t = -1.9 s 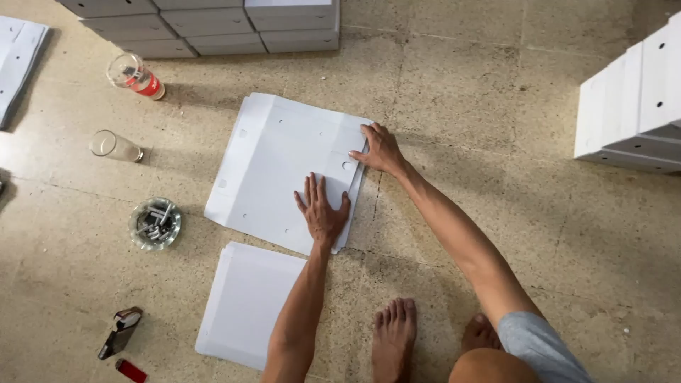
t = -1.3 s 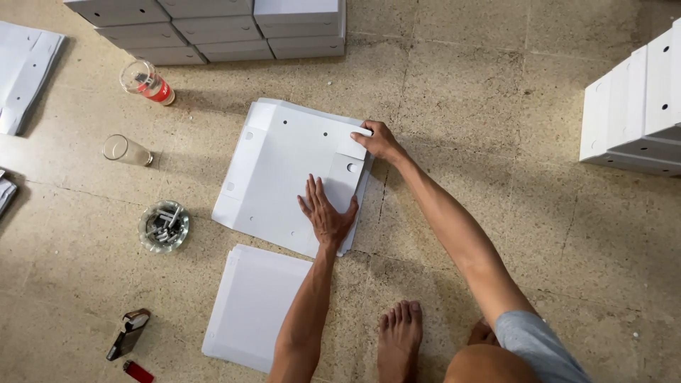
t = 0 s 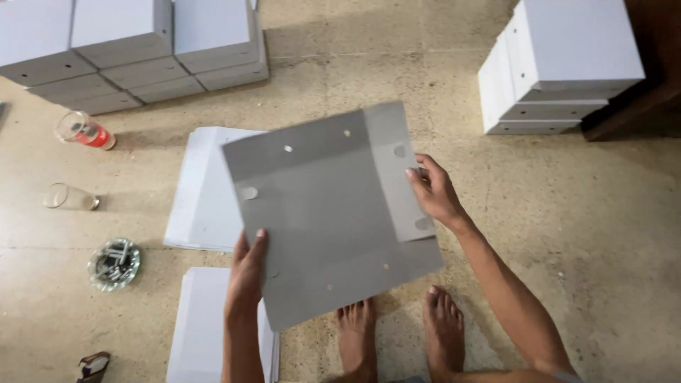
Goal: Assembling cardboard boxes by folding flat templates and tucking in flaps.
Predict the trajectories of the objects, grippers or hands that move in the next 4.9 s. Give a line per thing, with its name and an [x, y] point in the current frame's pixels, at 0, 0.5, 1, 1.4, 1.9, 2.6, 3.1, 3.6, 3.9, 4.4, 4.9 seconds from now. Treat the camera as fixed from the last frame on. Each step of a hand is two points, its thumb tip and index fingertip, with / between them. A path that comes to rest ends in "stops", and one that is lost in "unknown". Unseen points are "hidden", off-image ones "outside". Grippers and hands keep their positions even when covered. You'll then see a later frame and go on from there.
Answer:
white and gray cardboard box template: [330, 211] [394, 230] [395, 232] [393, 233] [391, 242] [386, 247] [384, 248] [384, 247] [383, 244] [378, 238] [378, 233]
left hand: [264, 232]/[253, 221] [380, 218]/[371, 195] [441, 172]/[446, 157] [443, 170]/[443, 170] [422, 202]/[420, 199] [424, 212]/[423, 210] [427, 217]/[427, 211] [433, 221]/[434, 207] [437, 221]/[431, 205] [437, 212]/[421, 206] [438, 212]/[422, 211]
right hand: [408, 173]/[410, 161] [449, 210]/[447, 206] [459, 215]/[458, 209] [455, 213]/[451, 212] [447, 205]/[443, 210] [436, 204]/[433, 213] [434, 204]/[429, 211] [437, 204]/[432, 219] [440, 201]/[433, 217] [448, 277]/[450, 271] [426, 288]/[432, 270]

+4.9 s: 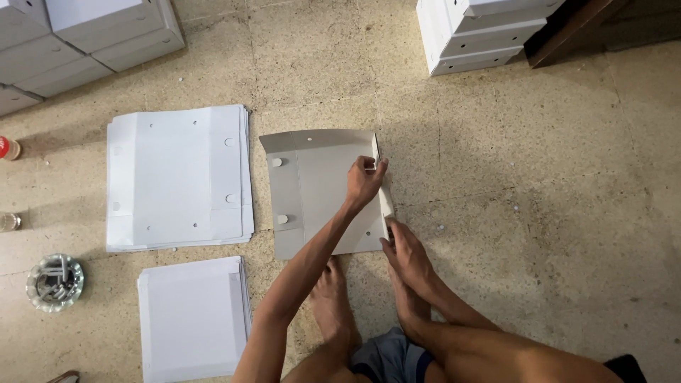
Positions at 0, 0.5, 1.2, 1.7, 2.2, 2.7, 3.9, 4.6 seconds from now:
white and gray cardboard box template: [328, 195] [324, 189] [319, 194] [318, 193] [318, 193] [317, 193] [342, 180] [345, 186]
left hand: [387, 161]/[373, 163] [385, 166]/[375, 170] [380, 221]/[378, 219] [374, 220]/[374, 218] [372, 222]/[374, 216] [372, 224]/[375, 216] [371, 247]/[374, 241] [291, 184]/[282, 173]
right hand: [383, 240]/[387, 220] [374, 191]/[378, 193] [373, 184]/[376, 183] [378, 202]/[385, 199] [379, 208]/[384, 221] [380, 207]/[382, 218] [403, 183]/[412, 175] [370, 138]/[375, 119]

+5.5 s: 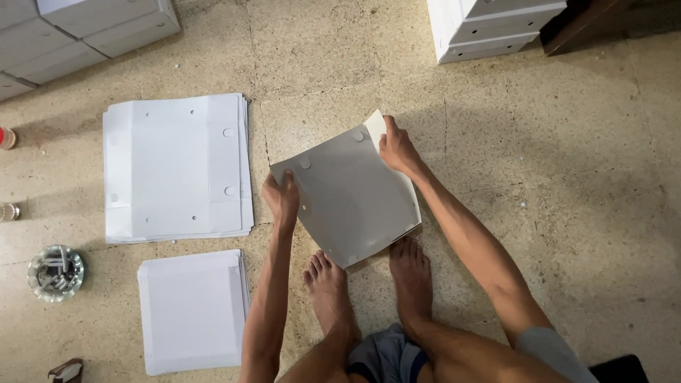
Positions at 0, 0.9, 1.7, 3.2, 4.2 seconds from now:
white and gray cardboard box template: [349, 194] [356, 193] [367, 197] [349, 181] [321, 173]
left hand: [289, 173]/[292, 177] [288, 174]/[295, 170] [324, 167]/[324, 176] [335, 131]/[321, 131] [383, 203]/[376, 191]
right hand: [385, 139]/[384, 119] [319, 182]/[309, 162] [379, 138]/[380, 138] [372, 134]/[382, 138] [374, 182]/[379, 195]

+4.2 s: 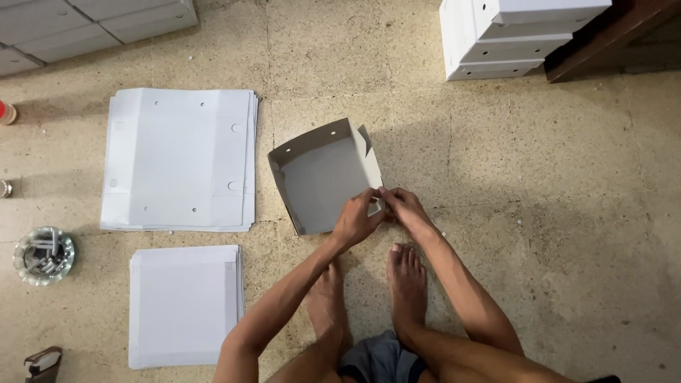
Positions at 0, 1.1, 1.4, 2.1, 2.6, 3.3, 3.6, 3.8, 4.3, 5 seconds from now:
white and gray cardboard box template: [326, 178] [334, 160] [336, 161] [331, 161] [329, 162] [325, 162] [333, 167] [332, 170] [333, 189] [331, 190]
left hand: [384, 212]/[378, 200] [367, 204]/[370, 204] [368, 205]/[370, 202] [365, 207]/[370, 201] [363, 208]/[369, 202] [367, 210]/[372, 201] [367, 193]/[366, 187] [381, 148]/[368, 146] [377, 147]/[368, 147] [365, 160]/[364, 164]
right hand: [377, 191]/[380, 203] [378, 198]/[379, 204] [375, 199]/[379, 206] [373, 199]/[378, 205] [369, 199]/[376, 204] [374, 196]/[377, 207] [370, 211]/[381, 216] [372, 216]/[379, 226] [380, 226]/[385, 235] [374, 156]/[378, 167]

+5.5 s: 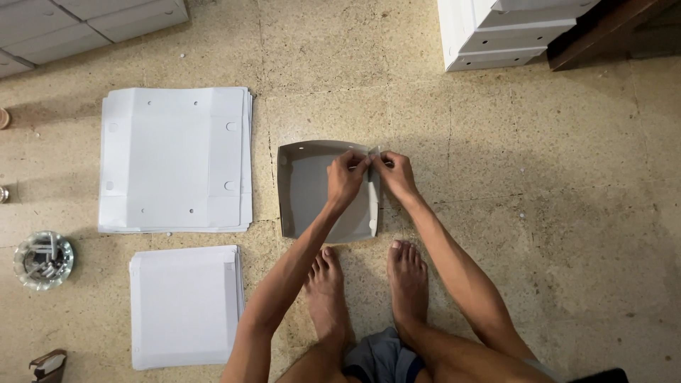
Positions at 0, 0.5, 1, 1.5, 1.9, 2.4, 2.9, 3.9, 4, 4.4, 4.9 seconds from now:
white and gray cardboard box template: [328, 191] [325, 185] [333, 187] [353, 205] [354, 208] [355, 175] [345, 154] [349, 143] [345, 140] [344, 141] [348, 144]
left hand: [371, 160]/[368, 161] [371, 166]/[372, 155] [300, 162]/[302, 142] [308, 178]/[318, 163] [311, 181]/[320, 168] [302, 138]/[281, 125] [339, 201]/[303, 173] [300, 181]/[279, 163] [296, 183]/[283, 163] [316, 190]/[297, 169] [311, 190]/[309, 175]
right hand: [368, 155]/[371, 164] [374, 150]/[377, 152] [364, 149]/[365, 131] [390, 163]/[376, 156] [392, 170]/[379, 162] [401, 164]/[401, 142] [378, 179]/[392, 152] [364, 215]/[370, 196] [351, 227]/[353, 205] [376, 190]/[395, 159] [377, 183]/[381, 171]

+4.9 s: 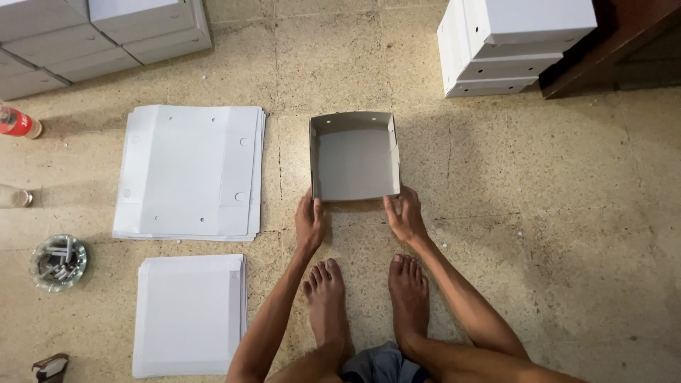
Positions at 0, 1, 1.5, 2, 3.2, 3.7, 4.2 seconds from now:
white and gray cardboard box template: [354, 157] [355, 197] [355, 194] [362, 212] [361, 169] [357, 168] [343, 125]
left hand: [318, 199]/[317, 186] [329, 226]/[312, 226] [316, 170]/[318, 152] [322, 189]/[331, 175] [314, 186]/[289, 176] [334, 211]/[321, 190] [321, 159]/[308, 144]
right hand: [381, 194]/[385, 183] [392, 222]/[408, 226] [390, 159]/[390, 145] [398, 173]/[388, 165] [404, 169]/[420, 165] [390, 210]/[402, 184] [372, 165]/[387, 142]

